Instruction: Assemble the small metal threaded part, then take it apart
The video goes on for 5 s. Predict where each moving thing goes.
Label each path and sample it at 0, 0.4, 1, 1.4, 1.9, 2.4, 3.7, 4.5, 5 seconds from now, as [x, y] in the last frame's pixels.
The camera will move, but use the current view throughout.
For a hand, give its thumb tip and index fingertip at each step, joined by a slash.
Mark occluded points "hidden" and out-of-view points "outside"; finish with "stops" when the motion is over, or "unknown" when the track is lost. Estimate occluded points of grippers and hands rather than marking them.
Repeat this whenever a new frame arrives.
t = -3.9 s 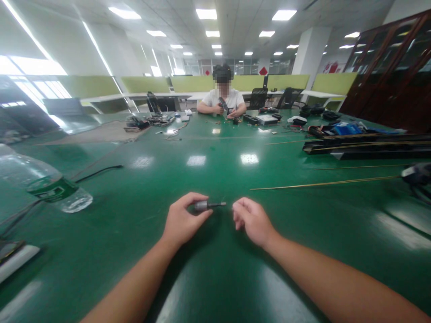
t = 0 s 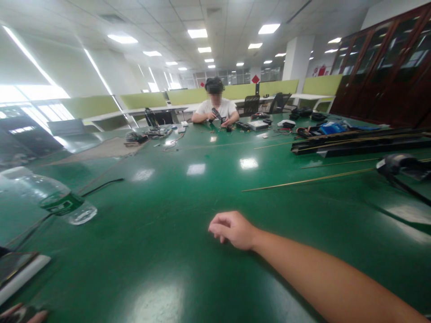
small metal cylindrical part with threaded shaft: hidden [135, 242] [212, 221] [213, 221] [214, 222] [216, 214] stops
right hand: [210, 229]/[212, 234] [215, 215]/[224, 237] [220, 204]/[229, 224] [221, 205]/[229, 227] [220, 206]/[228, 228] [220, 206]/[225, 222] [225, 218]/[220, 210] [221, 220]/[220, 217] [221, 221]/[221, 218]

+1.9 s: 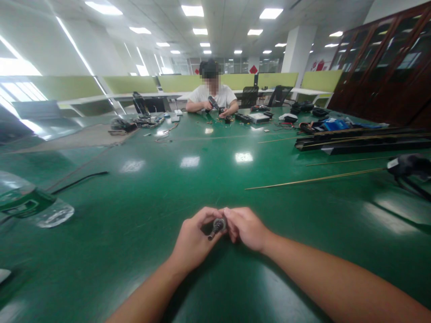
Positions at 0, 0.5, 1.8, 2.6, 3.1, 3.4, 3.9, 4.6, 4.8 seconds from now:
small metal cylindrical part with threaded shaft: [218, 226] [219, 217] [217, 216] [217, 219] [217, 220] [216, 220] [216, 219] stops
left hand: [225, 229]/[222, 221] [227, 227]/[224, 213] [220, 222]/[221, 213] [219, 224]/[217, 216] [220, 225]/[217, 217] [219, 225]/[216, 216] [218, 225]/[216, 215] [218, 224]/[214, 213] [217, 223]/[213, 212]
right hand: [225, 208]/[233, 233] [224, 208]/[230, 226] [228, 221]/[223, 212] [225, 223]/[223, 220] [225, 225]/[225, 221] [224, 225]/[225, 221] [224, 223]/[225, 220] stops

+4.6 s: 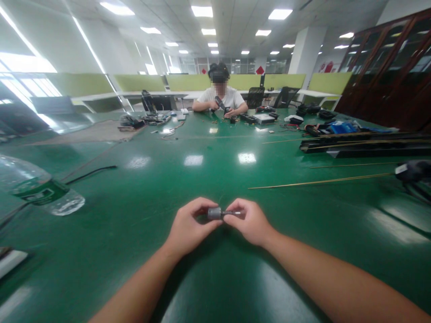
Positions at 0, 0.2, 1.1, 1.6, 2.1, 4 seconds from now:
small metal cylindrical part with threaded shaft: [218, 214] [217, 213] [214, 209] [213, 208] [204, 200] outside
left hand: [221, 220]/[217, 209] [220, 219]/[216, 208] [218, 217]/[214, 203] [218, 216]/[213, 202] [212, 206]/[202, 198] [158, 277]/[158, 254]
right hand: [226, 218]/[228, 216] [225, 217]/[228, 215] [227, 215]/[230, 213] [228, 214]/[231, 212] [234, 198]/[235, 207] [216, 232]/[224, 231]

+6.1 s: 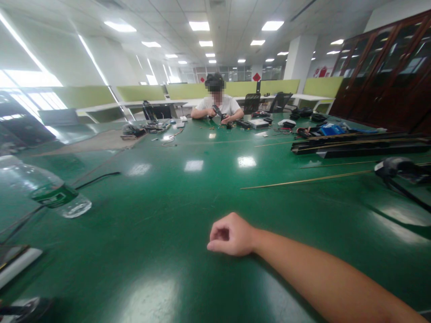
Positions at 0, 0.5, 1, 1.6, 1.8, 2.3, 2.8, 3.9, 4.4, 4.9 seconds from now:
small metal cylindrical part with threaded shaft: [31, 310] hidden hidden [213, 213] [215, 218] [210, 209] [205, 206] [213, 212] stops
right hand: [206, 251]/[212, 247] [207, 251]/[212, 247] [220, 215]/[225, 230] [218, 205]/[222, 227] [217, 206]/[225, 229] [219, 210]/[224, 228] [223, 206]/[223, 218] [223, 218]/[219, 210] [221, 218]/[216, 212] [220, 218]/[218, 214]

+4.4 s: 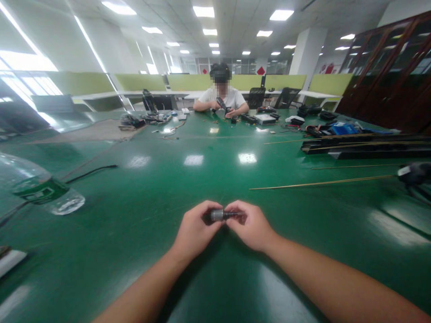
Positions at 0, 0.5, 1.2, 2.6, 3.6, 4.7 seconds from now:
small metal cylindrical part with threaded shaft: [220, 215] [221, 217] [221, 217] [220, 217] [213, 213] [197, 200]
left hand: [221, 220]/[223, 212] [221, 220]/[223, 213] [221, 220]/[222, 213] [220, 220]/[221, 213] [215, 216]/[216, 208] [209, 203]/[199, 189]
right hand: [230, 221]/[224, 215] [229, 221]/[226, 217] [228, 220]/[227, 219] [226, 220]/[227, 218] [228, 216]/[229, 214] [232, 204]/[236, 218]

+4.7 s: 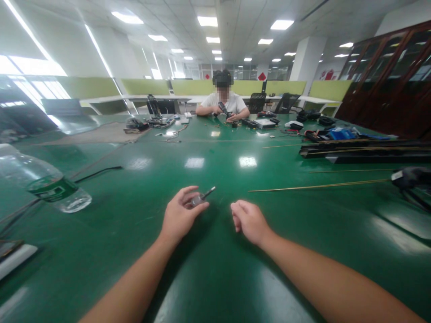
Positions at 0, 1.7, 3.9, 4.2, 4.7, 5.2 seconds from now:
small metal cylindrical part with threaded shaft: [199, 200] [19, 322] [112, 246] [222, 213] stops
left hand: [209, 203]/[200, 190] [172, 258]/[168, 247] [146, 244]/[137, 233] [225, 220]/[227, 209] [226, 220]/[226, 208] [226, 220]/[227, 211]
right hand: [231, 204]/[235, 218] [219, 226]/[221, 231] [217, 256]/[217, 248] [234, 202]/[235, 220] [230, 204]/[228, 217] [229, 205]/[227, 216]

